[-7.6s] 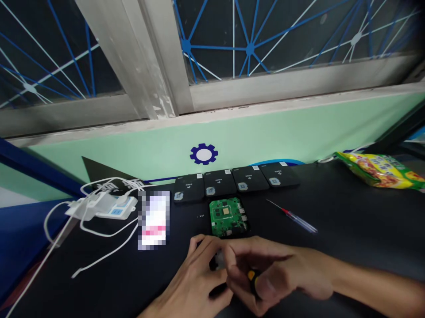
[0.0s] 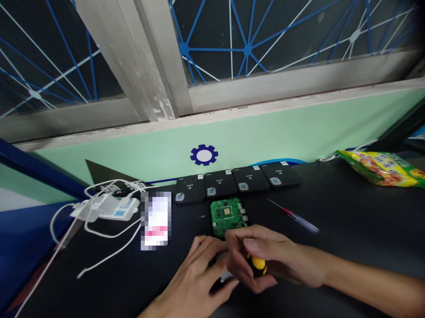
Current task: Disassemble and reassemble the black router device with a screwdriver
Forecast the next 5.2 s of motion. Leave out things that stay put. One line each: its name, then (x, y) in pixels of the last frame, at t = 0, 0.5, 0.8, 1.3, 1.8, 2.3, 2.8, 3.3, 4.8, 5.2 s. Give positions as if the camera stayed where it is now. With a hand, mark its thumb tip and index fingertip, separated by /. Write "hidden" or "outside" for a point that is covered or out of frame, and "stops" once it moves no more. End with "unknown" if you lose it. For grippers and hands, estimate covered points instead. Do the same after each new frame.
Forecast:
yellow and black screwdriver: (256, 264) (256, 260) (257, 275) (259, 275) (255, 260) (254, 268) (258, 270) (267, 280) (260, 271) (261, 265)
left hand: (234, 276)/(240, 271) (237, 274)/(238, 280) (237, 277)/(240, 281) (235, 280)/(243, 278) (235, 279)/(240, 282) (234, 278)/(239, 284) (235, 278)/(236, 282) (234, 277)/(238, 284) (236, 277)/(241, 280) (235, 278)/(241, 279)
right hand: (241, 246)/(249, 279) (256, 265)/(251, 271) (253, 279)/(250, 284) (240, 251)/(260, 294) (260, 280)/(252, 269) (252, 271)/(246, 272) (242, 251)/(251, 286) (252, 281)/(258, 286) (247, 265)/(251, 271) (245, 223)/(264, 300)

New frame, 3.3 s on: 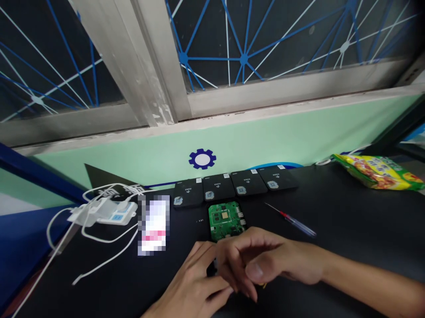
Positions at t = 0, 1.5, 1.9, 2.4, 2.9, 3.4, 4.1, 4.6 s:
yellow and black screwdriver: (262, 283) (255, 274) (256, 267) (243, 266) (240, 264) (250, 258) (249, 259) (246, 258)
left hand: (232, 281)/(235, 288) (233, 281)/(238, 284) (232, 282)/(238, 283) (232, 280)/(238, 285) (242, 284)/(245, 281) (202, 243)/(211, 241) (192, 229)/(198, 228) (196, 225)/(201, 229)
right hand: (247, 284)/(253, 289) (242, 267)/(246, 274) (241, 225)/(259, 303) (235, 255)/(243, 297) (230, 235)/(243, 305) (240, 235)/(261, 301) (235, 242)/(256, 296) (233, 243)/(253, 294)

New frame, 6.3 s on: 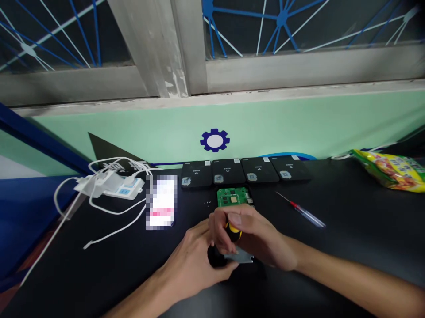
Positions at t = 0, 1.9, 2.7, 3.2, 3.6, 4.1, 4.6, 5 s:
yellow and black screwdriver: (232, 231) (237, 266) (225, 246) (227, 234) (226, 242) (226, 233) (223, 231) (229, 234)
right hand: (226, 215)/(232, 250) (221, 234)/(231, 289) (217, 235)/(217, 255) (220, 239)/(219, 239) (217, 236)/(225, 262) (224, 212)/(223, 253) (220, 222)/(217, 234) (226, 211)/(221, 259)

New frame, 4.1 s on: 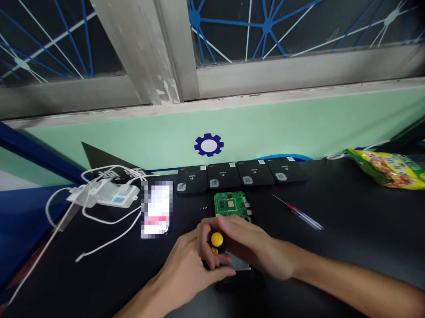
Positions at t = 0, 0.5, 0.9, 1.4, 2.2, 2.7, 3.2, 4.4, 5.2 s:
yellow and black screwdriver: (216, 243) (214, 240) (220, 244) (219, 246) (214, 244) (218, 247) (220, 244) (221, 244) (225, 252)
left hand: (233, 269)/(227, 248) (231, 271)/(214, 265) (234, 272)/(227, 242) (233, 271)/(221, 270) (230, 269)/(217, 265) (232, 272)/(222, 252) (229, 272)/(225, 264) (227, 270)/(222, 270) (227, 256)/(220, 258)
right hand: (213, 221)/(213, 264) (210, 232)/(208, 244) (216, 219)/(212, 270) (212, 228)/(217, 268) (211, 249)/(211, 265) (210, 232)/(206, 255) (217, 253)/(213, 246) (219, 254)/(216, 250) (213, 233)/(215, 259)

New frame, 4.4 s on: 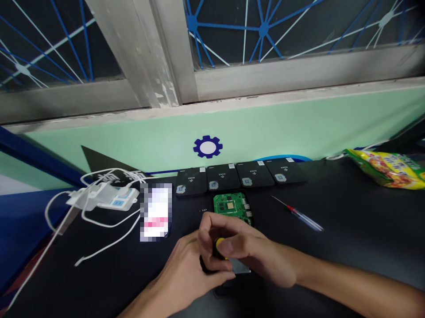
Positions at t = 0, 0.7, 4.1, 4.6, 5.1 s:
yellow and black screwdriver: (220, 247) (224, 255) hidden hidden hidden
left hand: (227, 273)/(222, 273) (226, 259)/(220, 261) (194, 219)/(191, 194) (199, 225)/(203, 217) (235, 281)/(241, 248)
right hand: (217, 258)/(215, 254) (211, 236)/(213, 263) unknown

